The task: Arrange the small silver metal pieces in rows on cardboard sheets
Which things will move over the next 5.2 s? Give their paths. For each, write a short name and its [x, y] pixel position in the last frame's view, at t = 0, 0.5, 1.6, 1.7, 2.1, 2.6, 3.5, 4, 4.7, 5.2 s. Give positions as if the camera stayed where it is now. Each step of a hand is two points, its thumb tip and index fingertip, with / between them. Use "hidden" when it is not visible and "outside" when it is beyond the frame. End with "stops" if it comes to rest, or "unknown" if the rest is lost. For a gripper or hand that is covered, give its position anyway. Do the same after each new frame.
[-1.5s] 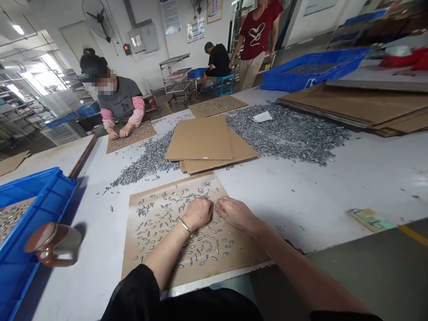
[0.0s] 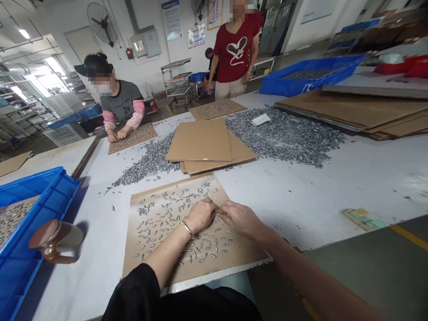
left hand: [213, 212]/[217, 215] [214, 213]/[216, 215] [197, 203]/[200, 209] [202, 203]/[205, 208] [205, 203]/[207, 206] [207, 200]/[209, 204] [205, 197]/[207, 202] [160, 212]/[163, 216] [151, 234]/[156, 239] [147, 233]/[151, 238]
right hand: [223, 213]/[223, 217] [225, 208]/[228, 216] [220, 200]/[217, 206] [217, 200]/[216, 207] [218, 202]/[217, 206] [218, 199]/[218, 203] [224, 209]/[217, 212] [216, 201]/[218, 208] [199, 212]/[203, 220] unknown

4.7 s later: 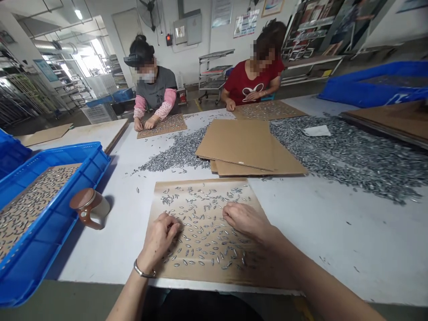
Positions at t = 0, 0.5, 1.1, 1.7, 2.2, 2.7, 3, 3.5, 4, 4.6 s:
left hand: [176, 223]/[179, 229] [171, 220]/[174, 226] [188, 213]/[190, 219] [190, 215]/[194, 219] [154, 207]/[158, 209] [157, 211]/[160, 214] [158, 209]/[162, 211] [155, 208]/[159, 209] [157, 205]/[160, 207] [156, 205]/[161, 207]

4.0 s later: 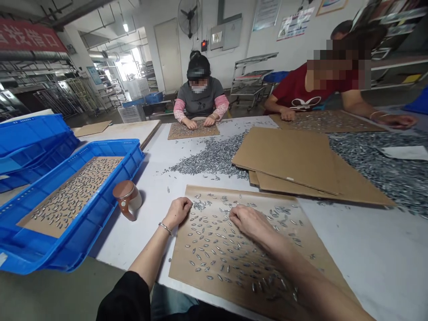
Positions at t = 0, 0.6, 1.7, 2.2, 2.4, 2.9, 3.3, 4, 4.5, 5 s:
left hand: [189, 205]/[192, 208] [188, 205]/[192, 208] [193, 206]/[197, 205] [190, 202]/[193, 205] [192, 200]/[193, 205] [193, 198]/[194, 203] [194, 198]/[194, 203] [194, 198]/[194, 203] [192, 196]/[194, 197] [195, 193]/[195, 197]
right hand: [234, 216]/[235, 223] [236, 216]/[237, 222] [205, 206]/[204, 209] [203, 205]/[203, 208] [203, 203]/[204, 207] [206, 196]/[206, 201] [202, 194]/[204, 198] stops

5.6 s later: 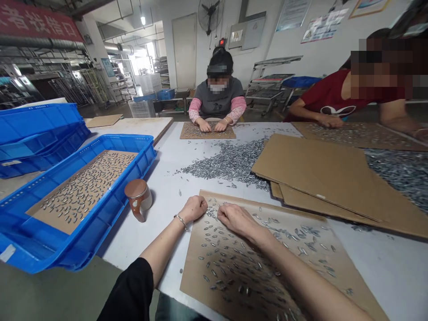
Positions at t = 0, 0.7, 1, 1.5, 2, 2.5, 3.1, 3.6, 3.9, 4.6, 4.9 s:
left hand: [203, 208]/[206, 211] [205, 213]/[207, 218] [204, 214]/[207, 218] [206, 213]/[207, 219] [205, 214]/[207, 219] [202, 213]/[207, 217] [205, 206]/[206, 210] [204, 205]/[206, 208] [207, 202]/[207, 206] [203, 199]/[205, 204] [202, 200]/[205, 205]
right hand: [222, 214]/[221, 220] [227, 216]/[226, 221] [223, 216]/[222, 221] [218, 214]/[217, 218] [217, 216]/[216, 219] [219, 219]/[220, 226] [217, 213]/[216, 217] [215, 209]/[213, 214] [221, 205]/[220, 209] [229, 214]/[226, 217] [226, 213]/[224, 217]

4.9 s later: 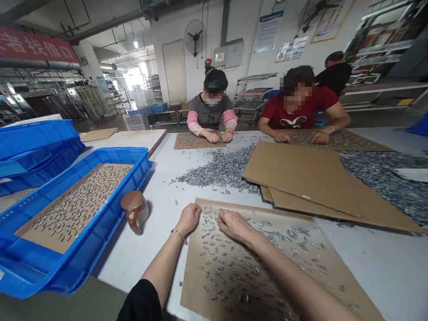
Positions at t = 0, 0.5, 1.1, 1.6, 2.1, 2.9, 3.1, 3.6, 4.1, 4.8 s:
right hand: [222, 221]/[221, 225] [226, 213]/[225, 216] [226, 214]/[227, 219] [229, 218]/[228, 222] [223, 218]/[223, 223] [222, 215]/[223, 221] [222, 215]/[222, 219] [221, 214]/[222, 220] [222, 214]/[222, 218] [219, 216]/[219, 221]

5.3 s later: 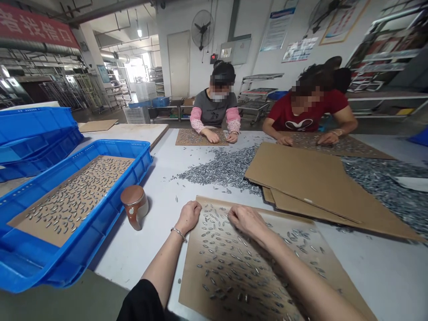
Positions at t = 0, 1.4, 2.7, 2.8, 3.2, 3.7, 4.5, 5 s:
small silver metal pieces: [214, 215] [210, 209] [212, 210] [211, 210] [210, 211] [212, 211] [228, 215] [213, 213]
left hand: [198, 207]/[202, 211] [199, 205]/[200, 210] [198, 205]/[200, 210] [198, 205]/[200, 210] [198, 206]/[200, 210] [198, 206]/[200, 211] [217, 207]/[218, 211] [192, 209]/[193, 211]
right hand: [233, 216]/[232, 222] [221, 203]/[219, 205] [224, 204]/[223, 208] [222, 207]/[221, 211] [221, 209]/[220, 213] [227, 206]/[225, 211] [242, 223]/[238, 227] [235, 224]/[230, 228]

